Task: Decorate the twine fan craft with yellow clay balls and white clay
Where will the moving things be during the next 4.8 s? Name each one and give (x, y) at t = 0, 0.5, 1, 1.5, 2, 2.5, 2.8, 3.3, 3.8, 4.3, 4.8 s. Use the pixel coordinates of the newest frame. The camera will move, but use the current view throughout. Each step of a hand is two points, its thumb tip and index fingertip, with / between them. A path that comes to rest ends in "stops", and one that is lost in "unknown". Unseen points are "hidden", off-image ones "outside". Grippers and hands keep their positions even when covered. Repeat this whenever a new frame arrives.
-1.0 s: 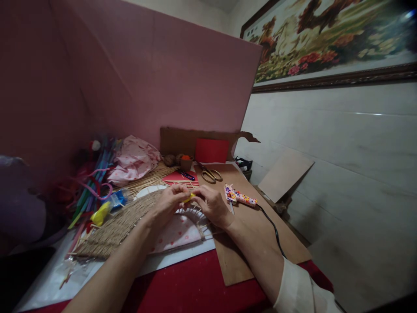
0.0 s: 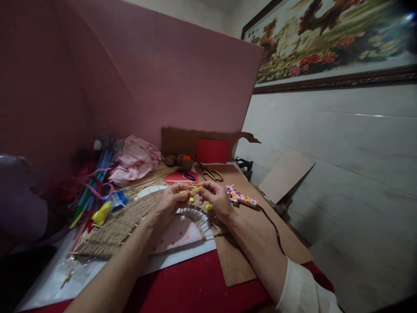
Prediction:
small lump of yellow clay: (190, 192) (176, 197) (180, 202) (185, 207) (154, 277) (171, 222) (180, 196) (181, 203) (182, 202) (180, 204) (179, 204)
yellow clay ball: (199, 189) (203, 185) hidden hidden hidden hidden hidden hidden (191, 193) stops
left hand: (193, 190)/(192, 190) (185, 189)/(185, 184) (190, 186)/(190, 189) (195, 187)/(191, 196) (185, 182)/(183, 189) (180, 180)/(178, 188) (187, 184)/(183, 194) (191, 187)/(189, 198) (193, 189)/(189, 198) (194, 192)/(187, 200) (194, 192)/(186, 201)
right hand: (199, 188)/(199, 186) (203, 184)/(202, 182) (199, 187)/(198, 187) (196, 192)/(190, 188) (179, 235)/(180, 233) (140, 285)/(140, 282) (181, 201)/(175, 193) (192, 195)/(188, 191) (192, 194)/(190, 193) stops

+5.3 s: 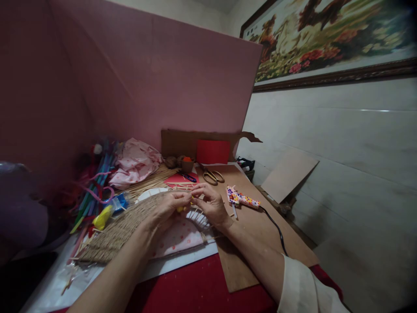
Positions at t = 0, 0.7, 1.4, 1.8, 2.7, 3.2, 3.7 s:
floral hot glue gun: (241, 199) (241, 199) (241, 199) (237, 197) (223, 183) (205, 184) (199, 182)
small lump of yellow clay: (180, 209) (179, 208) (180, 207) (179, 203) (173, 202) (173, 202) (169, 200)
yellow clay ball: (194, 198) (192, 202) (194, 193) (187, 192) hidden hidden hidden
left hand: (193, 195)/(188, 204) (193, 194)/(187, 203) (193, 191)/(192, 198) (189, 187)/(188, 196) (182, 184)/(181, 193) (181, 184)/(180, 193) (177, 182)/(178, 191)
right hand: (191, 198)/(190, 197) (193, 196)/(190, 196) (197, 192)/(196, 191) (231, 189)/(226, 182) (217, 191)/(224, 195) (201, 190)/(207, 193) (197, 192)/(201, 193)

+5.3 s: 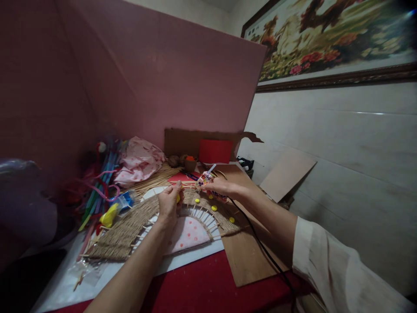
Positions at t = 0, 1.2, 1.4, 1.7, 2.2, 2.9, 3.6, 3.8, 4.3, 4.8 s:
floral hot glue gun: (206, 179) (205, 179) (207, 176) (207, 175) (230, 178) (236, 195) (240, 196) stops
yellow clay ball: hidden hidden hidden hidden hidden (185, 186) hidden hidden hidden (195, 190)
left hand: (183, 180)/(183, 190) (184, 182)/(184, 190) (184, 181)/(184, 190) (185, 182)/(184, 191) (187, 184)/(183, 192) (192, 188)/(187, 185) (195, 186)/(196, 185) (194, 188)/(196, 187) (193, 189)/(194, 189) (187, 189)/(189, 186)
right hand: (205, 186)/(208, 189) (204, 187)/(206, 188) (205, 185)/(207, 187) (203, 182)/(207, 185) (229, 186)/(231, 185) (237, 192)/(232, 185) (181, 246)/(194, 239) (181, 247)/(194, 239) (182, 245)/(194, 239) (202, 206)/(199, 208)

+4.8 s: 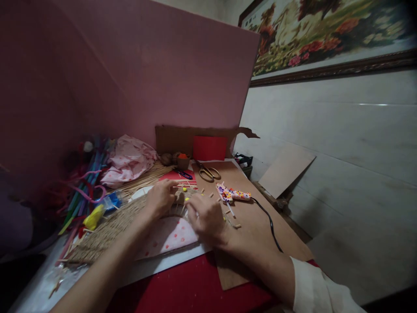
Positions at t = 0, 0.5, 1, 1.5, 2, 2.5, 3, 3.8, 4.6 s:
small lump of yellow clay: hidden hidden hidden hidden hidden (146, 192) (149, 188) (169, 197) (173, 198)
left hand: (176, 188)/(179, 185) (176, 197)/(180, 199) (176, 198)/(180, 199) (177, 198)/(180, 201) (167, 185)/(168, 185) (152, 190)/(154, 184) (161, 183)/(159, 183) (173, 198)/(172, 195) (175, 196)/(173, 196)
right hand: (189, 207)/(187, 208) (190, 193)/(183, 189) (188, 196)/(186, 195) (190, 197)/(185, 195) (190, 192)/(184, 188) (148, 278)/(169, 255) (153, 268)/(170, 253) (171, 203)/(172, 196) (176, 199)/(177, 200)

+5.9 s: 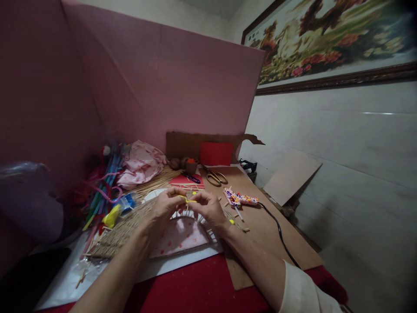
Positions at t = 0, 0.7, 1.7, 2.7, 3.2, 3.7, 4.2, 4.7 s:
floral hot glue gun: (239, 199) (239, 199) (239, 199) (238, 198) (239, 190) (218, 183) (197, 192) (193, 194)
small lump of yellow clay: (184, 199) hidden (170, 206) (170, 208) (170, 209) (169, 209) hidden hidden
left hand: (186, 199)/(185, 195) (193, 200)/(188, 208) (184, 192)/(185, 189) (188, 196)/(184, 193) (183, 190)/(184, 193) (180, 186)/(181, 192) (176, 186)/(173, 192) (171, 182)/(171, 193)
right hand: (189, 203)/(190, 205) (191, 199)/(190, 196) (201, 192)/(195, 192) (237, 192)/(231, 184) (243, 197)/(238, 190) (217, 191)/(221, 199) (195, 197)/(199, 205) (193, 195)/(199, 201)

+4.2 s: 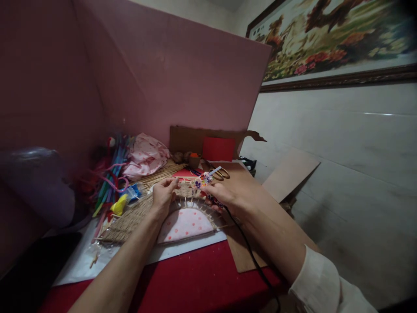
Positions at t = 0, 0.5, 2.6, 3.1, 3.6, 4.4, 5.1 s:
floral hot glue gun: (204, 182) (201, 183) hidden (194, 184) (212, 178) (234, 170) (234, 169)
yellow clay ball: hidden hidden hidden hidden (174, 184) (179, 189) (183, 193)
left hand: (182, 177)/(178, 183) (177, 173)/(176, 184) (174, 173)/(175, 184) (177, 175)/(176, 184) (182, 182)/(176, 182) (183, 192)/(183, 191) (177, 190)/(182, 187)

